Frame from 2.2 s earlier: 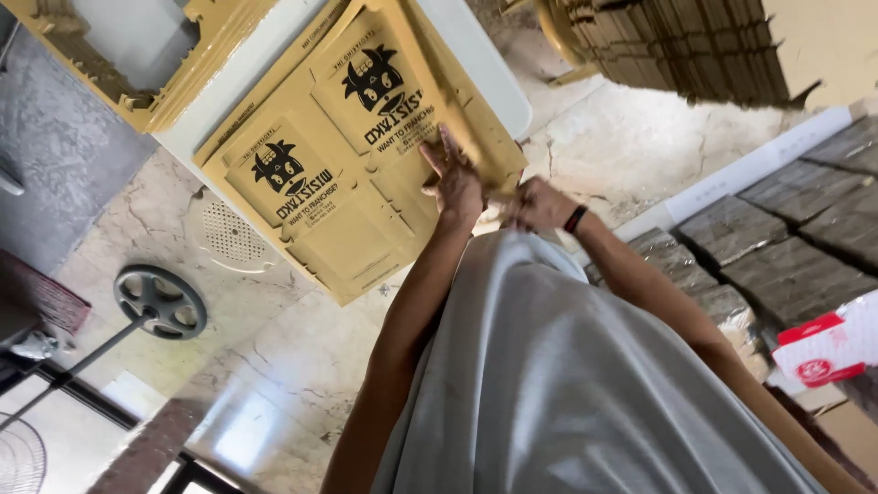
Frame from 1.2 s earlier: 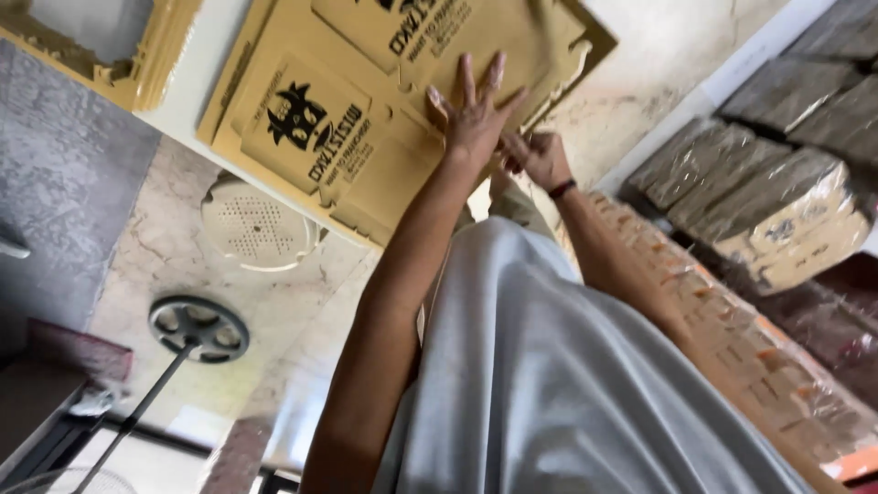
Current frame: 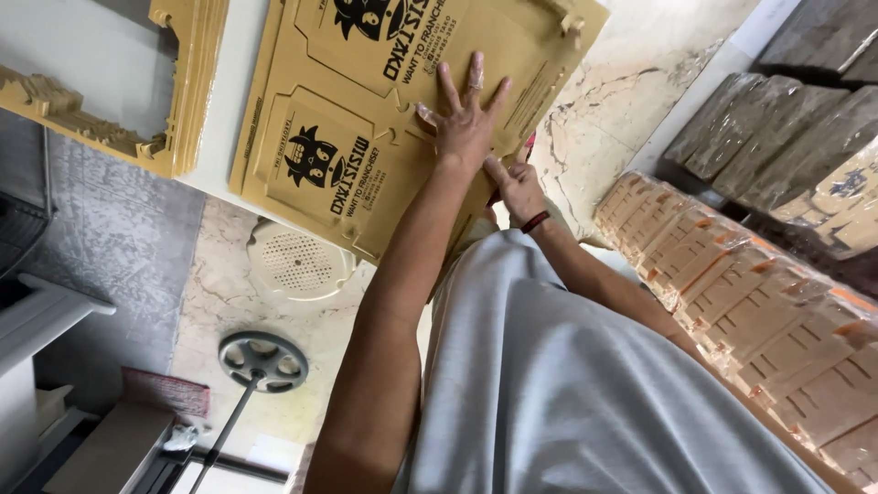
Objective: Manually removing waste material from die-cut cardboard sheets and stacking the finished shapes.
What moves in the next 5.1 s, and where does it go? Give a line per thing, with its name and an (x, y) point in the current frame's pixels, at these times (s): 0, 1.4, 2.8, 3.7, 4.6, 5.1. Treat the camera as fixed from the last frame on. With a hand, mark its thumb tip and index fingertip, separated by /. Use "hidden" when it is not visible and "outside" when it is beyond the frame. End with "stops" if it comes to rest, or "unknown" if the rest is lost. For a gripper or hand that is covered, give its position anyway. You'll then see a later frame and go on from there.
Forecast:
printed die-cut cardboard sheets with waste border: (398, 117) (418, 107) (392, 112) (383, 139) (367, 109) (403, 108)
printed cardboard box blanks: (446, 52) (444, 32) (438, 24) (468, 29) outside hidden
left hand: (464, 137)/(508, 78) (571, 109)/(555, 60) (410, 84)/(432, 60) (415, 68)/(436, 64) outside outside
right hand: (485, 156)/(494, 189) (567, 36)/(569, 37) (552, 42)/(558, 55) (575, 42)/(577, 48) outside unknown

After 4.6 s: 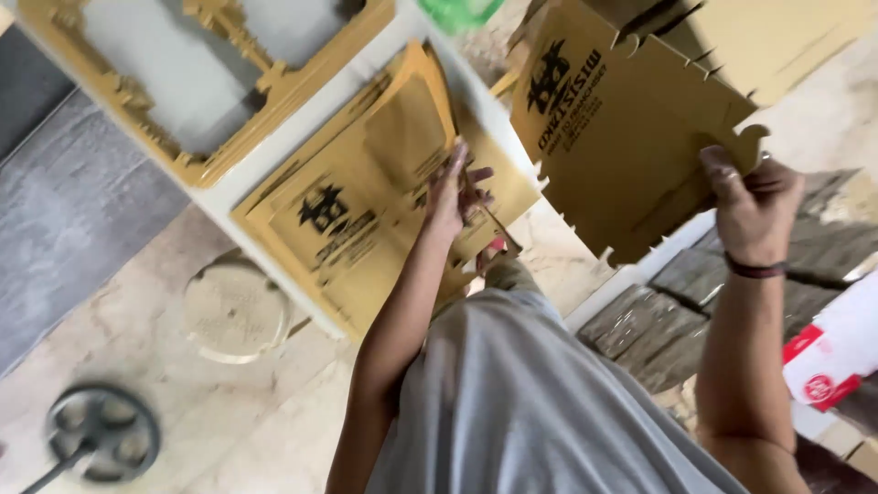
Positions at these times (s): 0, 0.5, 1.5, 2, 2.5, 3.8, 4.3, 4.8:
printed die-cut cardboard sheets with waste border: (377, 195) (398, 207) (391, 212) (412, 208) (401, 223) (397, 218) (386, 210) (386, 208)
printed cardboard box blanks: (624, 133) outside outside hidden hidden hidden hidden hidden
left hand: (461, 142)/(471, 158) (521, 140)/(488, 139) (416, 275)/(406, 266) (398, 341)/(375, 347) (381, 342)/(372, 343) (381, 352)/(371, 346) (373, 350)/(365, 344) (358, 316)/(352, 312)
right hand: (709, 154)/(712, 178) outside (833, 83)/(834, 74) (544, 187)/(549, 164) unknown

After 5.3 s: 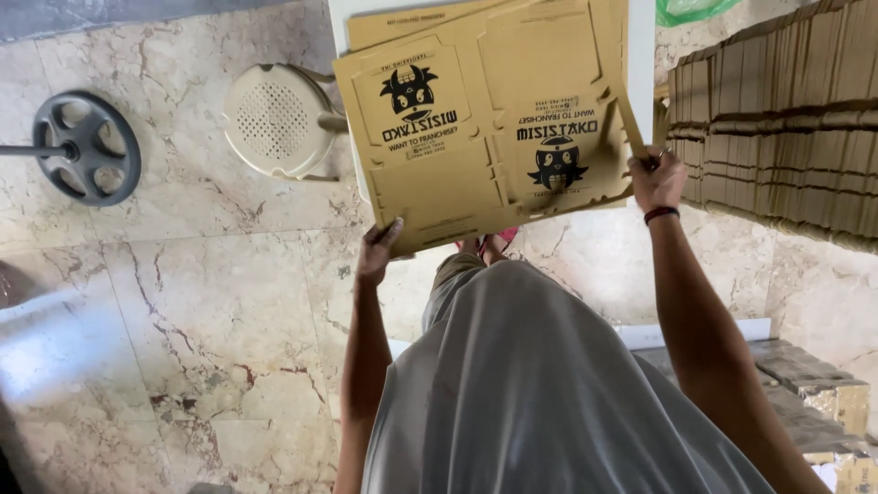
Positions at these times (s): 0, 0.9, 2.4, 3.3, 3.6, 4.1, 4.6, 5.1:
printed die-cut cardboard sheets with waste border: (487, 126) (468, 142) (459, 138) (475, 136) (477, 141) (484, 137) (488, 135) (478, 141)
left hand: (402, 218)/(399, 216) (438, 204)/(418, 167) (481, 192)/(493, 203) (473, 202)/(487, 160) (485, 218)/(473, 159) (478, 218)/(478, 158) (471, 216)/(475, 165) (465, 213)/(473, 159)
right hand: (628, 160)/(643, 152) (488, 219)/(481, 223) (490, 214)/(487, 224) (483, 225)/(485, 226) (500, 209)/(495, 221) (485, 206)/(486, 220) (488, 215)/(486, 215) (479, 223)/(475, 242)

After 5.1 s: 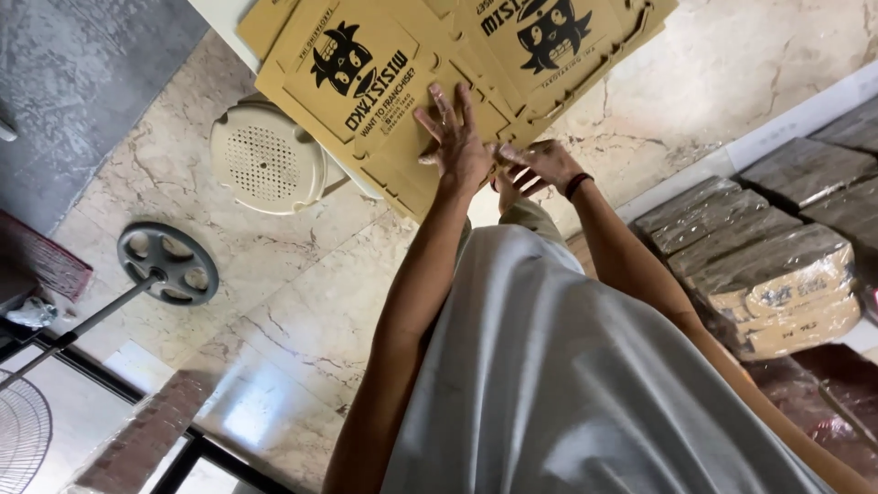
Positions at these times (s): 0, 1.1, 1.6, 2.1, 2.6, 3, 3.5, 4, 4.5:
printed die-cut cardboard sheets with waste border: (446, 66) (416, 90) (409, 98) (401, 103) (408, 95) (405, 90) (407, 80) (408, 63) (408, 77)
left hand: (481, 149)/(455, 86) (431, 161)/(483, 153) (423, 185)/(475, 176) (425, 185)/(474, 176) (417, 188)/(467, 158) (415, 185)/(464, 160) (418, 182)/(467, 166) (421, 187)/(463, 166) (399, 175)/(456, 167)
right hand: (500, 154)/(508, 174) (480, 163)/(488, 188) (430, 214)/(433, 229) (431, 209)/(432, 229) (421, 218)/(456, 202) (427, 206)/(413, 219) (428, 200)/(429, 204) (425, 199)/(412, 212) (431, 203)/(423, 211)

